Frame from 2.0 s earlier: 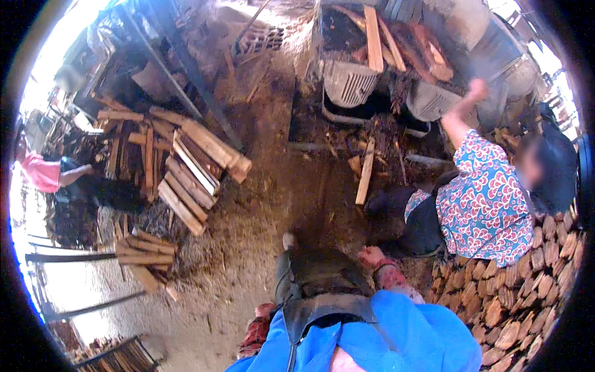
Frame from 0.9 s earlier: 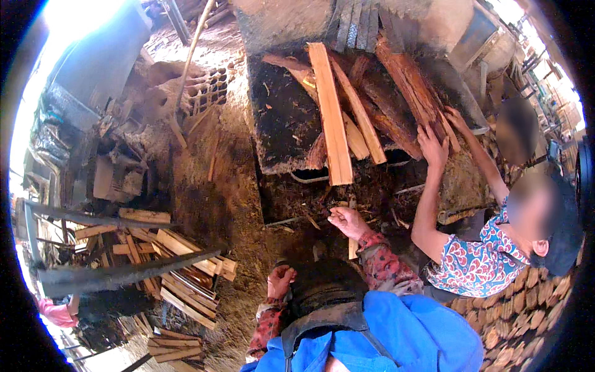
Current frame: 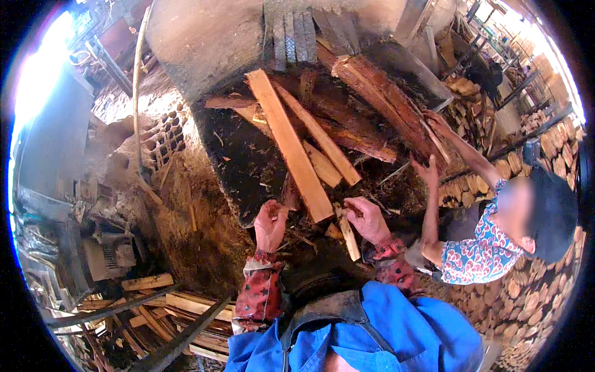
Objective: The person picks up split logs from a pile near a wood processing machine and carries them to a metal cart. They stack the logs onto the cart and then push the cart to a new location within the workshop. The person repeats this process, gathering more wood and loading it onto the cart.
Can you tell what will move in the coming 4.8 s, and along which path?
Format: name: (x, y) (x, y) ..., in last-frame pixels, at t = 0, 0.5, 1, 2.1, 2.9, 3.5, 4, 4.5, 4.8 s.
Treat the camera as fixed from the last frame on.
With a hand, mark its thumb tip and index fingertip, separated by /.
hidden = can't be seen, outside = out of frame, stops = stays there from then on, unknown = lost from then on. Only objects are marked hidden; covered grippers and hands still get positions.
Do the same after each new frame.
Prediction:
bundle of wood slabs: (293, 144) (293, 144) (293, 144) (293, 144) (293, 144) (278, 160) (264, 193) (266, 193) (267, 188)
narrow reddish bark slab: (353, 139) (353, 139) (353, 139) (271, 95) (283, 117) (269, 131) (255, 172) (257, 168) (259, 162)
dark bark slab: (339, 110) (339, 110) (339, 110) hidden (326, 125) (321, 140) (303, 180) (300, 181) (298, 175)
left hand: (284, 209)/(278, 204) (300, 190)/(280, 183) (313, 194)/(299, 188) (293, 186)/(284, 182) (293, 172)/(277, 168) (287, 172)/(272, 165) (257, 219)/(257, 222) (259, 198)/(261, 203) (263, 194)/(261, 199)
right hand: (347, 212)/(348, 200) (373, 173)/(373, 162) (345, 194)/(345, 180) (326, 121)/(333, 99) (335, 115)/(346, 100) (320, 148)/(337, 125) (309, 210)/(325, 179) (307, 205)/(317, 178) (325, 167)/(330, 149)

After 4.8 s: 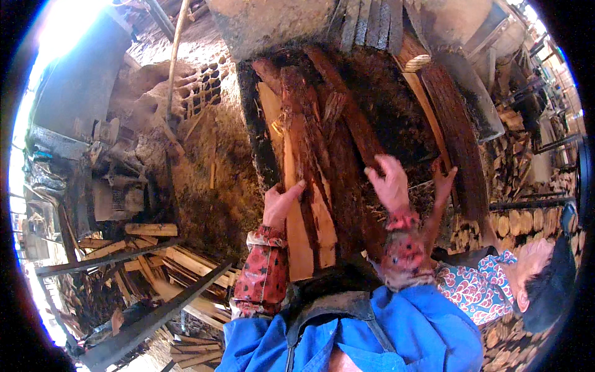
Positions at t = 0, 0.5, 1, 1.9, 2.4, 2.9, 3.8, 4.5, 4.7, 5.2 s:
bundle of wood slabs: (307, 177) (312, 171) (307, 171) (306, 158) (301, 154) (298, 150) (299, 157) (304, 162) (305, 165) (304, 167)
narrow reddish bark slab: (305, 149) (308, 145) (305, 145) (312, 139) (310, 130) hidden hidden hidden hidden hidden
dark bark slab: (344, 177) (346, 173) (345, 173) (345, 157) hidden hidden hidden hidden hidden hidden
reddish bark slab: (344, 107) (354, 113) (371, 165) hidden hidden hidden hidden hidden hidden hidden
tapered slab with grey bark: hidden hidden (388, 128) (389, 135) (370, 135) (316, 145) (303, 163) (300, 167) stops
left hand: (302, 183)/(296, 184) (302, 178)/(292, 180) (303, 177)/(289, 178) (305, 175)/(296, 174) (311, 173)/(302, 169) (315, 170)/(303, 167) (306, 171)/(297, 171) (300, 172)/(286, 175) stops
right hand: (367, 172)/(377, 156) (368, 167)/(384, 135) (381, 195)/(388, 190) (401, 152)/(404, 143) (383, 145)/(386, 142) (326, 136)/(332, 118) (327, 188)/(330, 167) (355, 191)/(360, 175) (359, 194)/(364, 178) (371, 201)/(377, 186)

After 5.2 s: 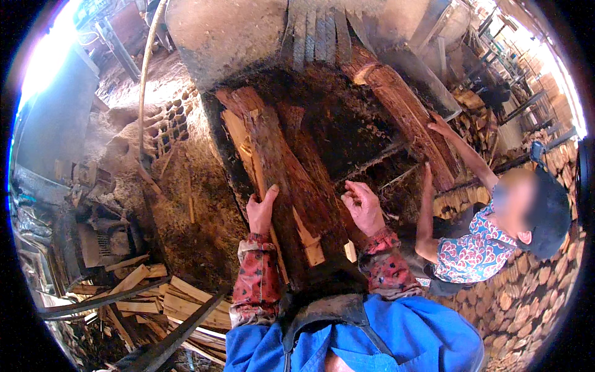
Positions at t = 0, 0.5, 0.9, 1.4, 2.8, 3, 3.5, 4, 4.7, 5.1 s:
wide pale plank: hidden hidden (346, 109) (308, 119) (289, 160) (287, 160) (288, 161) (285, 161) (287, 161) (290, 160)
wide rough bark slab: hidden hidden hidden (365, 78) (381, 93) (380, 97) (386, 103) (384, 111) (342, 131) (336, 134)
right hand: (345, 197)/(348, 183) (348, 190)/(349, 175) (355, 171)/(356, 155) (325, 152)/(336, 137) (394, 108)/(412, 95) (394, 113)/(412, 98) (409, 118)/(419, 111) (402, 92)/(410, 85) (357, 145)/(362, 119) (351, 155)/(357, 139)

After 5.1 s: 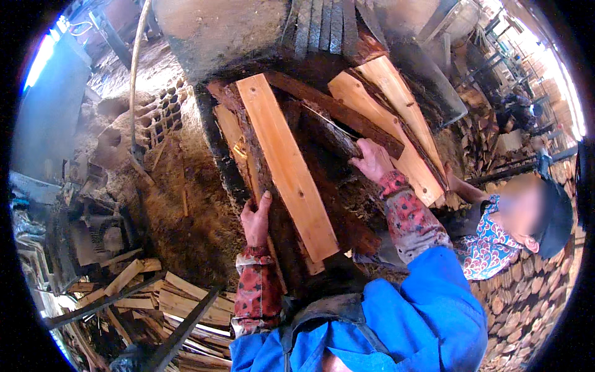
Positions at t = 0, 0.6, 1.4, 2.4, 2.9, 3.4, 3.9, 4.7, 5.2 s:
bundle of wood slabs: (282, 177) (278, 181) (279, 161) (276, 161) (277, 164) stops
wide pale plank: (287, 168) (286, 168) (279, 133) (279, 129) (279, 132) (281, 132) hidden hidden hidden
wide rough bark slab: (337, 138) (316, 138) (280, 154) (279, 158) stops
bark-edged plank: hidden (452, 149) (291, 80) (318, 113) (329, 125) (343, 134) (305, 136) (293, 128) (296, 131)
left hand: (266, 194)/(256, 198) (262, 192)/(259, 196) (261, 181)/(252, 189) (262, 183)/(258, 192) (263, 183)/(258, 190) (262, 183)/(258, 190) (259, 184)/(255, 191) (272, 183)/(258, 188) (271, 184)/(261, 187)
right hand: (352, 161)/(358, 145) (313, 115)/(319, 100) (329, 101)/(335, 80) (351, 166)/(363, 142) (350, 161)/(351, 155) (359, 189)/(366, 178) (318, 184)/(327, 158) (307, 185)/(316, 160) (308, 184)/(318, 161)

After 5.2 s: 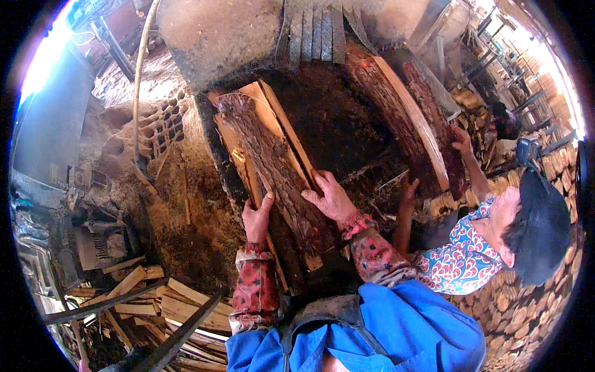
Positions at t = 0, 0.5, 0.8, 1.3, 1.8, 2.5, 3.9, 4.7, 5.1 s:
bark-edged plank: (293, 144) (295, 150) (304, 161) (311, 166) (309, 165) hidden hidden hidden hidden
knotty slab with bark back: hidden (325, 113) (308, 123) (318, 134) (310, 149) hidden hidden hidden hidden
narrow wood strip: hidden hidden (403, 160) (403, 160) (327, 131) (309, 134) (301, 156) stops
right hand: (304, 194)/(314, 172) (306, 192)/(311, 176) (328, 157)/(338, 133) (334, 152)/(339, 139) (330, 184)/(332, 169) (326, 169)/(333, 141) (316, 193)/(323, 174) (314, 192)/(322, 175) (322, 189)/(327, 172)

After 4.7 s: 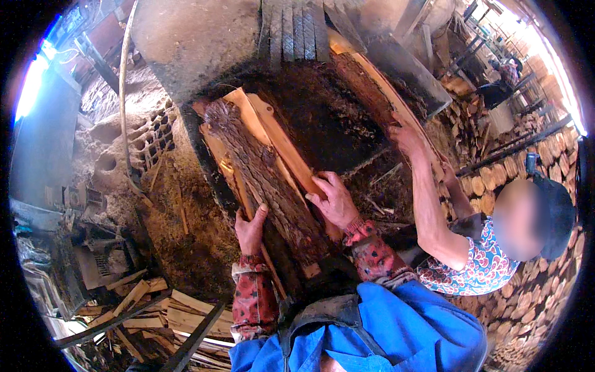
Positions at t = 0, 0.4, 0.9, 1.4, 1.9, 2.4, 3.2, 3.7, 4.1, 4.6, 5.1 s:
bundle of wood slabs: (270, 181) (270, 185) (269, 182) (269, 182) (267, 186) (270, 183) (278, 185) (274, 221) (279, 212) (242, 205) (239, 218)
wide rough bark slab: (265, 179) (267, 183) (267, 180) (266, 179) (264, 182) (265, 180) (267, 181) (270, 223) (274, 213) (237, 204) (235, 222)
narrow slab with reddish bark: hidden hidden hidden hidden (330, 121) (318, 102) (297, 152) (302, 199) (305, 192) (273, 203) (249, 199)
left hand: (264, 205)/(250, 206) (264, 205)/(251, 204) (266, 206)/(250, 206) (266, 205)/(251, 204) (265, 207)/(247, 207) (265, 206)/(249, 205) (265, 205)/(252, 208) (255, 251)/(260, 249) (250, 237)/(262, 233) (239, 238)/(243, 225) (239, 271)/(234, 247)
right hand: (309, 197)/(316, 179) (317, 195)/(320, 176) (326, 167)/(330, 150) (322, 163)/(325, 154) (315, 175)/(319, 154) (356, 133)/(358, 122) (316, 157)/(320, 154) (324, 206)/(326, 196) (328, 184)/(321, 185) (290, 188)/(282, 189) (282, 177)/(277, 181)

